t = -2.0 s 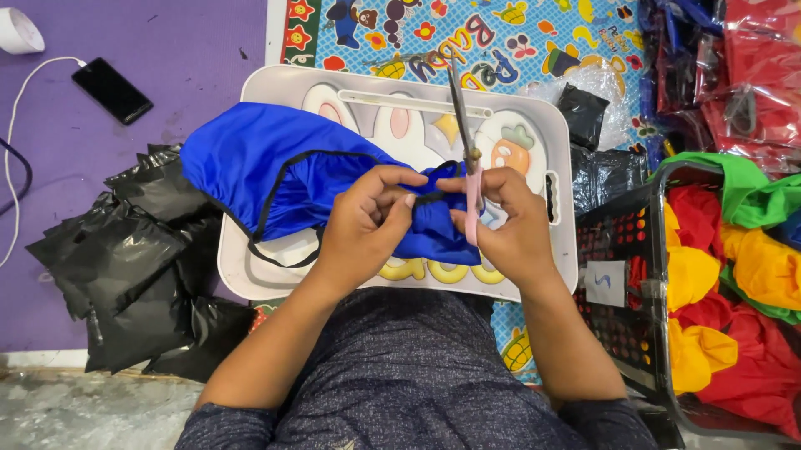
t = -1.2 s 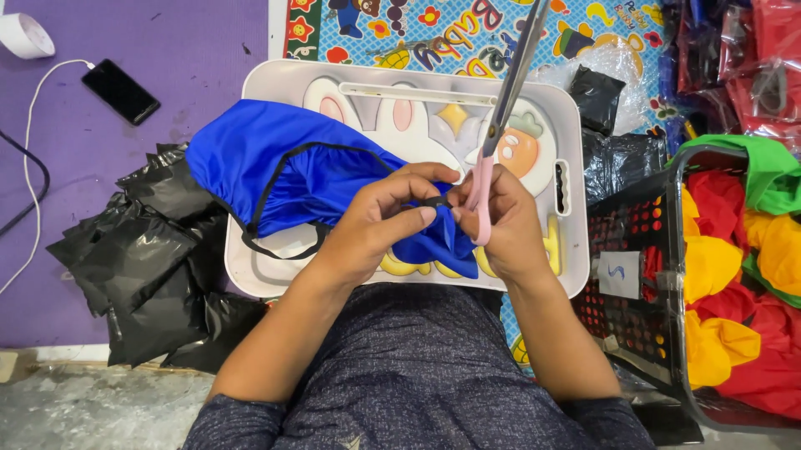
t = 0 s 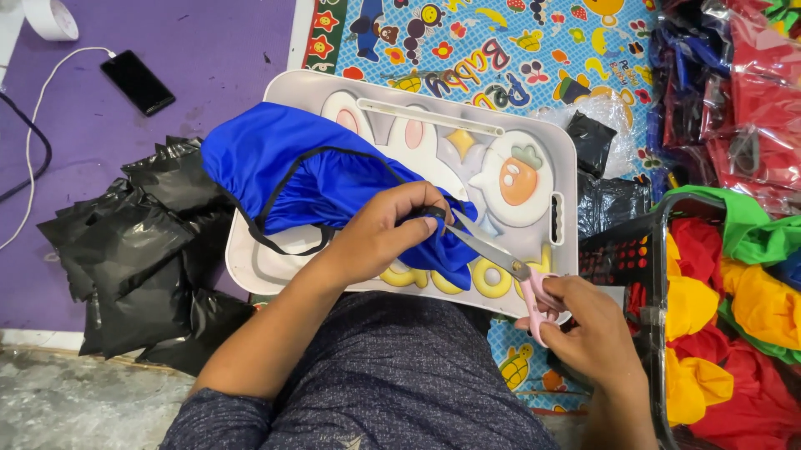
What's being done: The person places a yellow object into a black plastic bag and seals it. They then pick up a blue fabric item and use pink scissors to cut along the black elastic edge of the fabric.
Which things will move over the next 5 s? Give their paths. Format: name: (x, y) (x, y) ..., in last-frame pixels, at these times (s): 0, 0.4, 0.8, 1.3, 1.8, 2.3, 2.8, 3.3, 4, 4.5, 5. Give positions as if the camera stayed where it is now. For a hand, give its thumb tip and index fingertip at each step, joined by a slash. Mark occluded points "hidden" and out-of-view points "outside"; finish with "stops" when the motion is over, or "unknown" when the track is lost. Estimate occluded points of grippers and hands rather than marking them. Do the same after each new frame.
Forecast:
blue fabric cover with black elastic edge: (333, 183) (328, 182) (324, 180) (323, 181) (322, 180) (324, 180) (320, 180) (322, 179) (335, 180) (351, 180) (355, 180)
pink-handled scissors: (517, 269) (512, 266) (508, 265) (506, 265) (509, 262) (497, 263) (489, 255) (513, 261) (481, 170) (552, 171) (547, 211)
left hand: (434, 223)/(447, 222) (433, 231)/(443, 228) (431, 230)/(442, 230) (431, 231)/(440, 232) (432, 230)/(437, 233) (432, 237)/(452, 233) (433, 233)/(442, 231) (432, 233)/(438, 231) (442, 227)/(458, 222) (396, 206)/(404, 214) (410, 210)/(410, 218)
right hand: (535, 317)/(539, 290) (533, 313)/(539, 291) (531, 309)/(538, 292) (531, 311)/(535, 294) (537, 310)/(534, 292) (523, 315)/(525, 285) (515, 302)/(520, 288) (545, 315)/(551, 287) (461, 232)/(483, 214) (498, 223)/(530, 215) (538, 257)/(558, 249)

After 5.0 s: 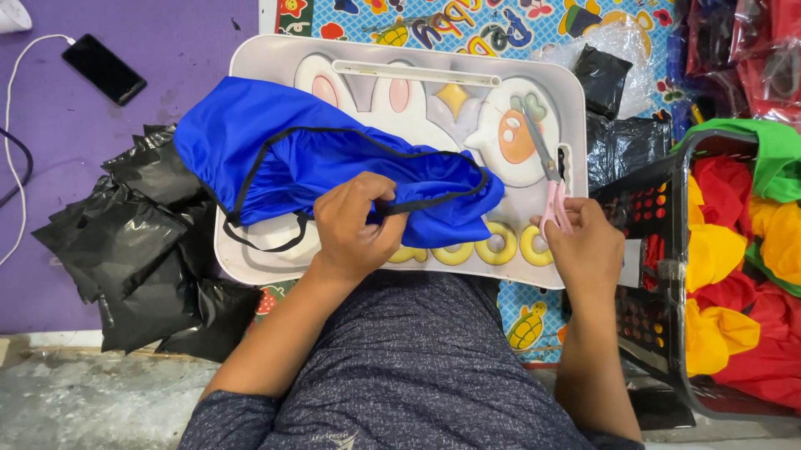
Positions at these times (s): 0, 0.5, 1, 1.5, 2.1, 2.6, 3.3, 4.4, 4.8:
blue fabric cover with black elastic edge: (328, 165) (329, 169) (330, 168) (337, 172) (342, 185) (346, 204) (356, 210) (335, 191) (326, 196)
pink-handled scissors: (549, 172) (544, 203) (523, 186) stops
left hand: (393, 191)/(393, 201) (417, 200)/(413, 197) (430, 212)/(426, 217) (392, 233)/(388, 242) (384, 212)/(378, 209) (346, 221)/(330, 249) (363, 197)/(355, 212) (369, 225)/(370, 219) (404, 249)/(408, 226)
right hand: (544, 222)/(565, 211) (546, 252)/(562, 242) (460, 241)/(477, 218) (541, 236)/(545, 247) (554, 211)/(551, 212) (555, 213)/(542, 219) (538, 210)/(530, 226) (474, 214)/(482, 221) (453, 227)/(454, 233)

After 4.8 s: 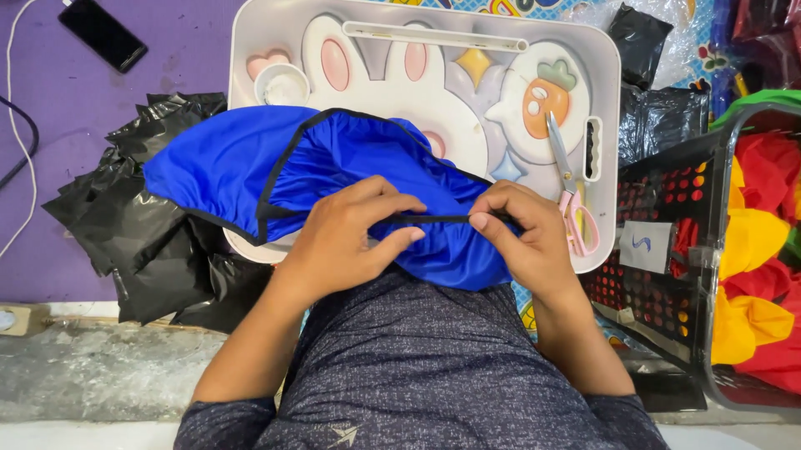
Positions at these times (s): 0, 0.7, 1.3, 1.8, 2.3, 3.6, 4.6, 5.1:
blue fabric cover with black elastic edge: (335, 175) (355, 178) (362, 184) (356, 187) (354, 175) (375, 183) (391, 194) (384, 198)
pink-handled scissors: (568, 183) (568, 183) (568, 183) (568, 183) (568, 183) (568, 183) (566, 183) (672, 184)
left hand: (419, 234)/(423, 209) (417, 226)/(404, 246) (352, 194)/(349, 218) (343, 192)/(349, 231) (373, 197)/(378, 234) (423, 193)/(416, 191) (403, 182)/(395, 175) (395, 188)/(389, 183)
right hand: (472, 211)/(473, 216) (498, 243)/(497, 263) (545, 231)/(541, 251) (525, 223)/(528, 239) (414, 222)/(413, 217) (512, 171)/(528, 177) (551, 234)/(576, 238) (618, 245)/(635, 218)

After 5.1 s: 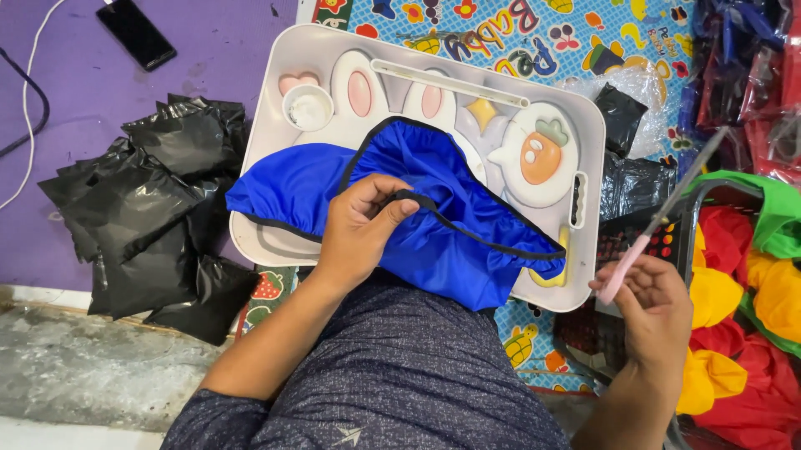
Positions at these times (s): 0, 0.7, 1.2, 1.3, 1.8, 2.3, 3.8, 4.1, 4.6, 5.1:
blue fabric cover with black elastic edge: (403, 210) (387, 209) (387, 210) (387, 210) (386, 210) (383, 212) (381, 212) (382, 211) (395, 202) (388, 199)
pink-handled scissors: (653, 228) (501, 262) (492, 255) (492, 253) (496, 252) (502, 257) (494, 248) (522, 241) (476, 171) (518, 157)
left hand: (415, 203)/(409, 197) (410, 205)/(411, 201) (415, 214)/(420, 204) (414, 214)/(420, 205) (414, 215)/(417, 208) (407, 208)/(408, 203) (409, 213)/(415, 205) (404, 206)/(407, 198) (419, 215)/(420, 207) (436, 219)/(427, 206)
right hand: (603, 282)/(618, 259) (511, 320)/(518, 288) (498, 310)/(510, 285) (505, 306)/(512, 282) (513, 300)/(518, 284) (491, 326)/(503, 284) (506, 298)/(515, 281) (500, 305)/(514, 276) (438, 229)/(466, 204) (461, 205)/(497, 190)

